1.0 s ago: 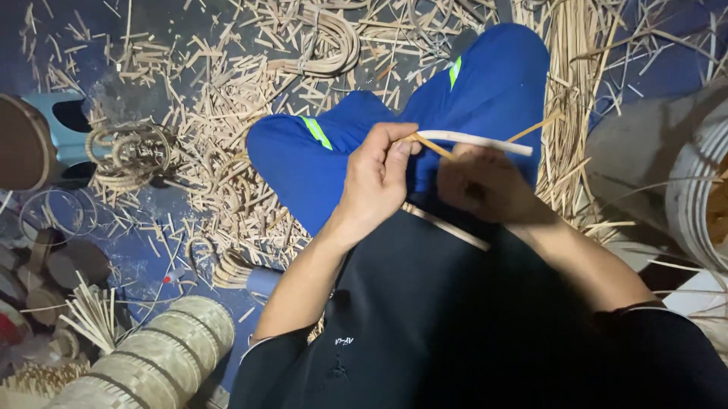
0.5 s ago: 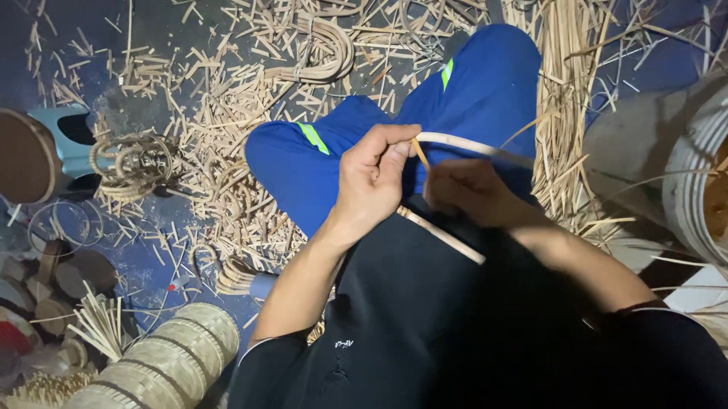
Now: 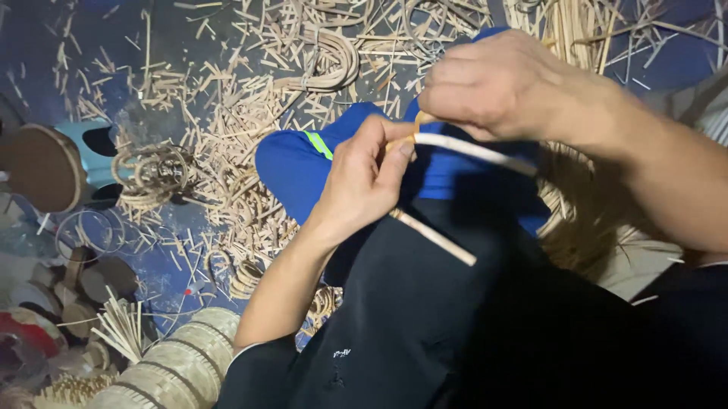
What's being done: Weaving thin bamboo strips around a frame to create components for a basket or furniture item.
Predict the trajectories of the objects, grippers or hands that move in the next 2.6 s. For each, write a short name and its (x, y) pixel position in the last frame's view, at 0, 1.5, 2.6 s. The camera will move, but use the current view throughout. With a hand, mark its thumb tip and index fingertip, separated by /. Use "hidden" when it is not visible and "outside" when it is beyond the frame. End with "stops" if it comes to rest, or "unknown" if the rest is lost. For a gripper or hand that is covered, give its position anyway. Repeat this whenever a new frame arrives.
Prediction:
U-shaped bamboo frame: (428, 139) (437, 145) (331, 125)
thin yellow bamboo strip: (420, 119) (429, 127) (401, 156)
left hand: (407, 143)/(412, 134) (419, 143)/(421, 151) (322, 164)/(310, 136)
right hand: (439, 118)/(439, 107) (453, 122)/(438, 108) (417, 176)/(396, 155)

